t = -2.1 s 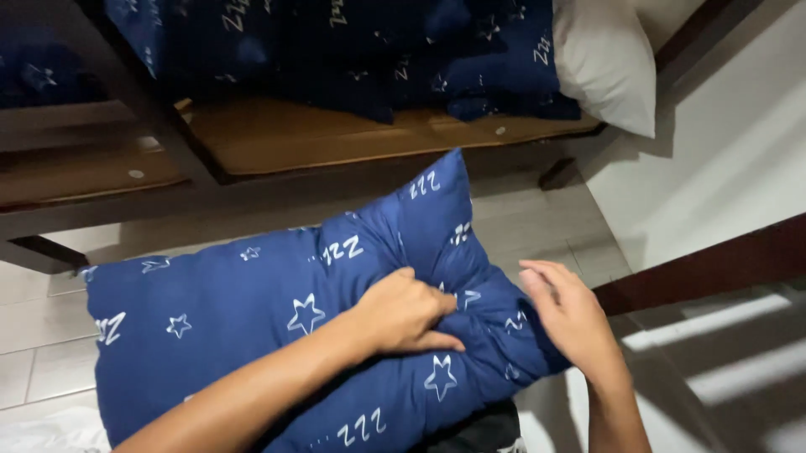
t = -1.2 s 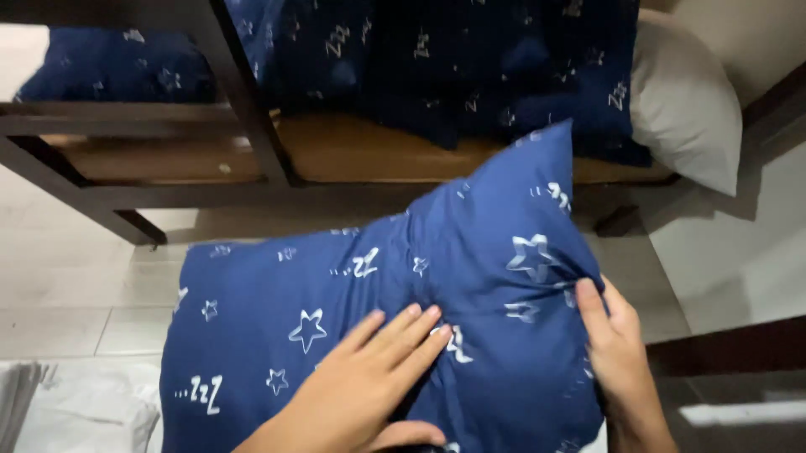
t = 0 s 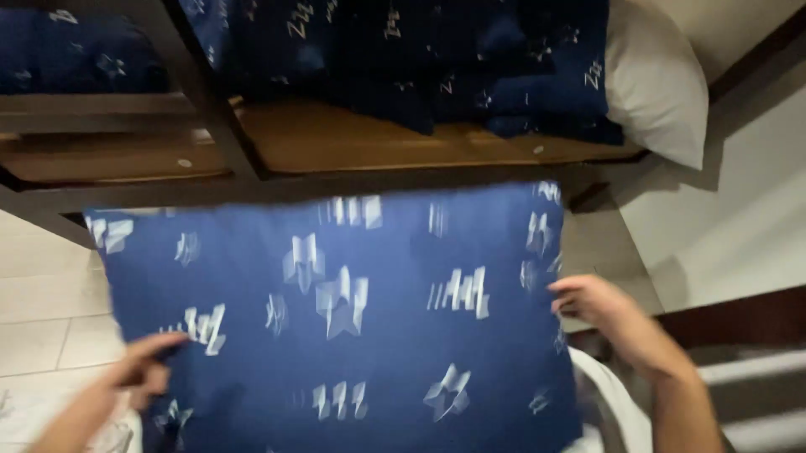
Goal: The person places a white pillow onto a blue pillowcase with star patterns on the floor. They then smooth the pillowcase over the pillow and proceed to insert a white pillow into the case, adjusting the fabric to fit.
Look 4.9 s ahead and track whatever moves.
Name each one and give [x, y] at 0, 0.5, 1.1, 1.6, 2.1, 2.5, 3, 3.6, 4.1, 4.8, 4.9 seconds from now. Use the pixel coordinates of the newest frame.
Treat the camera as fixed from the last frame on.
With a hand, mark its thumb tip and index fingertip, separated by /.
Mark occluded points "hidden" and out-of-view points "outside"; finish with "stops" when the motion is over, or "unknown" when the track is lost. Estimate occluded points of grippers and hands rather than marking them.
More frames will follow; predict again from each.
blue star-patterned pillow: [346, 333] [355, 352] [352, 351] [366, 336] [394, 356] [377, 345] [404, 320] stops
white zippered pillowcase: [32, 415] [32, 415] [32, 415] [32, 415] [32, 415] [32, 415] [32, 415] outside [348, 184] [337, 219] [339, 227]
left hand: [126, 334]/[155, 326] [319, 378]/[282, 311] [427, 345]/[384, 279] [219, 321]/[173, 290] [163, 378]/[125, 351] [257, 375]/[199, 333] outside outside [302, 82]/[295, 30] [284, 140]/[254, 119] [293, 146]/[259, 116]
right hand: [589, 286]/[560, 277] [429, 352]/[446, 287] [482, 292]/[491, 249] [517, 284]/[528, 253] [585, 278]/[593, 250] [273, 301]/[247, 246] [229, 313]/[203, 272] [264, 250]/[255, 211] [407, 162]/[406, 136] [418, 142]/[405, 141] [416, 145]/[404, 142]

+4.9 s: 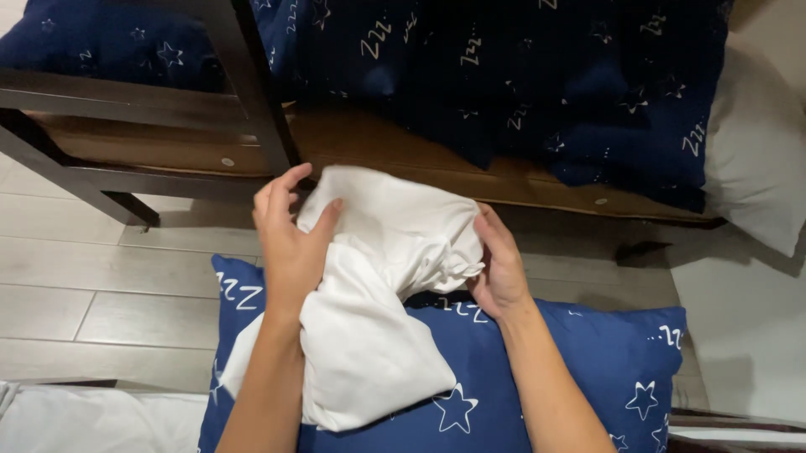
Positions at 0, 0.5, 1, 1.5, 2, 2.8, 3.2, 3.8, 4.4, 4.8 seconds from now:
white zippered pillowcase: [378, 287] [367, 290] [355, 268] [340, 267] [385, 270] [318, 276] [375, 252] [435, 243] [378, 247] [416, 266]
left hand: [342, 206]/[309, 170] [412, 348]/[408, 290] [387, 292]/[376, 253] [412, 269]/[407, 262] [386, 285]/[382, 258] [406, 290]/[410, 258] [411, 341]/[402, 309] [413, 253]/[400, 227] [394, 241]/[366, 214] [418, 258]/[408, 233]
right hand: [478, 215]/[463, 206] [478, 225]/[480, 209] [498, 221]/[498, 210] [450, 261]/[453, 222] [534, 212]/[523, 212] [423, 272]/[409, 256] [482, 241]/[472, 232] [483, 237]/[471, 233] [437, 243]/[450, 210] [438, 241]/[428, 236]

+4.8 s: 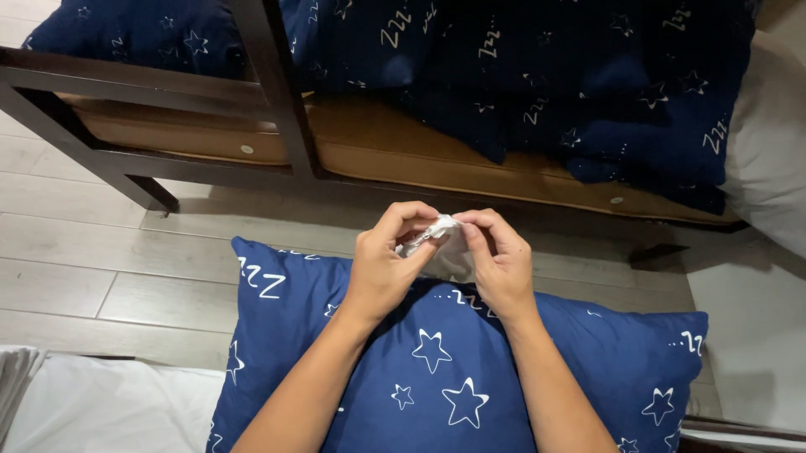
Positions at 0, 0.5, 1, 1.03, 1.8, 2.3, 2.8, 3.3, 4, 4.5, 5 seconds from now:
left hand: [444, 240]/[436, 215] [430, 235]/[421, 218] [442, 242]/[440, 231] [441, 242]/[440, 231] [440, 243]/[432, 222] [441, 241]/[431, 222] [441, 241]/[436, 227] [436, 238]/[432, 226] [435, 238]/[435, 228] [428, 229]/[425, 219] [403, 226]/[425, 217]
right hand: [463, 225]/[454, 220] [451, 237]/[449, 227] [452, 239]/[451, 226] [449, 240]/[449, 228] [445, 240]/[447, 234] [446, 237]/[444, 232] [446, 237]/[446, 235] [444, 240]/[446, 238] [444, 240]/[445, 235] [437, 246]/[436, 239] [446, 248]/[447, 232]

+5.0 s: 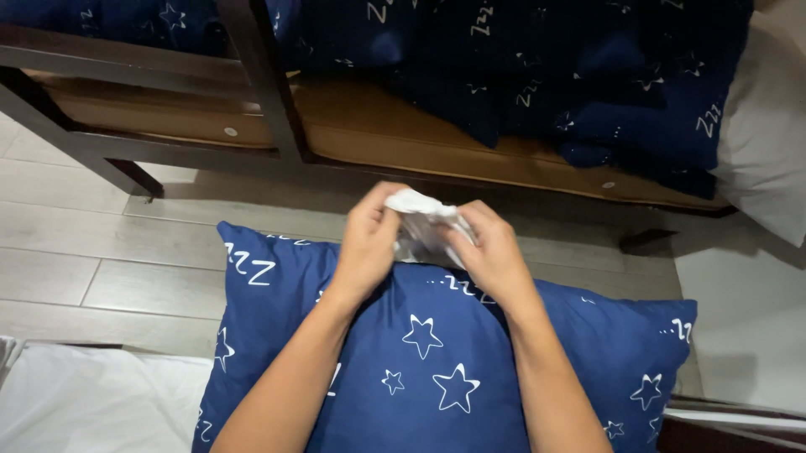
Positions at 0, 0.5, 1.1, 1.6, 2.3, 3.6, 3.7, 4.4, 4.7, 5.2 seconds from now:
white zippered pillowcase: [426, 226] [443, 223] [431, 214] [435, 221] [420, 222] [439, 231] [445, 234] [384, 208] [400, 207] [398, 226]
left hand: [399, 210]/[422, 201] [417, 221]/[424, 205] [398, 212]/[414, 201] [415, 218]/[416, 215] [397, 220]/[413, 210] [425, 232]/[410, 173] [432, 241]/[418, 173] [314, 169]/[369, 161] [265, 183]/[325, 159] [281, 201]/[313, 176]
right hand: [442, 233]/[444, 216] [453, 215]/[456, 194] [451, 222]/[455, 192] [445, 232]/[453, 198] [439, 249]/[434, 211] [458, 211]/[446, 206] [466, 204]/[448, 203] [412, 246]/[418, 217] [504, 189]/[490, 177] [508, 191]/[485, 193]

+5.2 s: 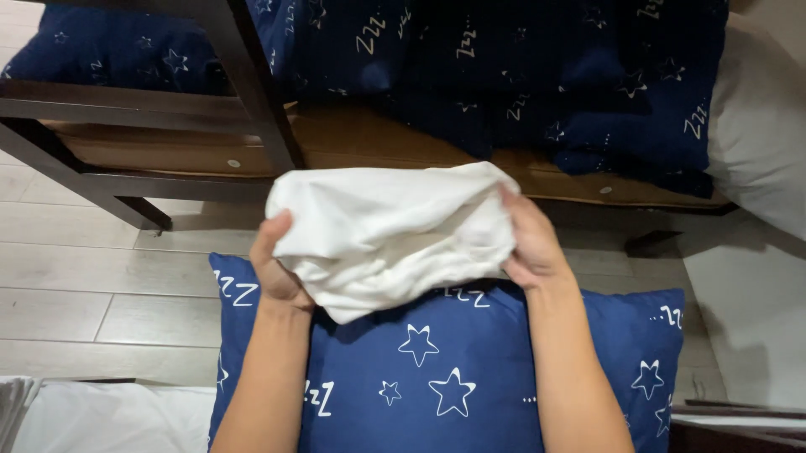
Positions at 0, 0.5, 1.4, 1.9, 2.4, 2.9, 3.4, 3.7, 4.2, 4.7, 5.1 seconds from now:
white zippered pillowcase: [390, 237] [378, 244] [394, 244] [399, 245] [394, 244] [383, 236] [386, 234] [363, 219] [369, 227] [374, 232] [364, 229]
left hand: [278, 217]/[308, 193] [349, 240]/[360, 207] [385, 236]/[388, 206] [387, 239]/[392, 217] [392, 228]/[389, 214] [387, 234]/[379, 201] [399, 233]/[375, 199] [343, 204]/[329, 182] [345, 200]/[339, 182] [376, 215]/[361, 194] [347, 206]/[340, 188]
right hand: [493, 198]/[473, 201] [409, 260]/[424, 208] [433, 247]/[432, 215] [433, 235]/[439, 190] [433, 229]/[460, 171] [412, 243]/[426, 219] [421, 232]/[424, 229] [460, 208]/[461, 209] [457, 213]/[460, 213] [403, 242]/[409, 235] [427, 226]/[430, 208]

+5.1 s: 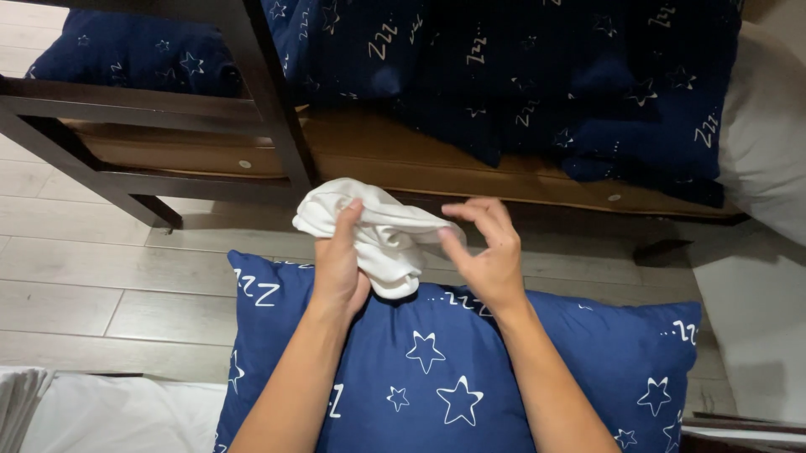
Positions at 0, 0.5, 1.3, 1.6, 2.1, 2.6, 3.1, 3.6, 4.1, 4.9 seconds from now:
white zippered pillowcase: [375, 233] [385, 234] [406, 233] [410, 230] [403, 238] [412, 239] [425, 223] [426, 223] [431, 227] [363, 222]
left hand: [359, 209]/[352, 191] [358, 204]/[353, 189] [338, 206]/[346, 193] [349, 211]/[341, 191] [378, 215]/[367, 205] [427, 240]/[417, 244] [431, 238]/[426, 236] [434, 246]/[442, 226] [431, 256]/[431, 217] [434, 243]/[445, 207]
right hand: [439, 231]/[443, 213] [445, 225]/[444, 225] [491, 215]/[482, 214] [508, 207]/[507, 190] [450, 233]/[445, 226] [438, 236]/[443, 213] [430, 246]/[442, 224] [450, 231]/[448, 229] [428, 243]/[450, 220] [428, 245]/[438, 230]

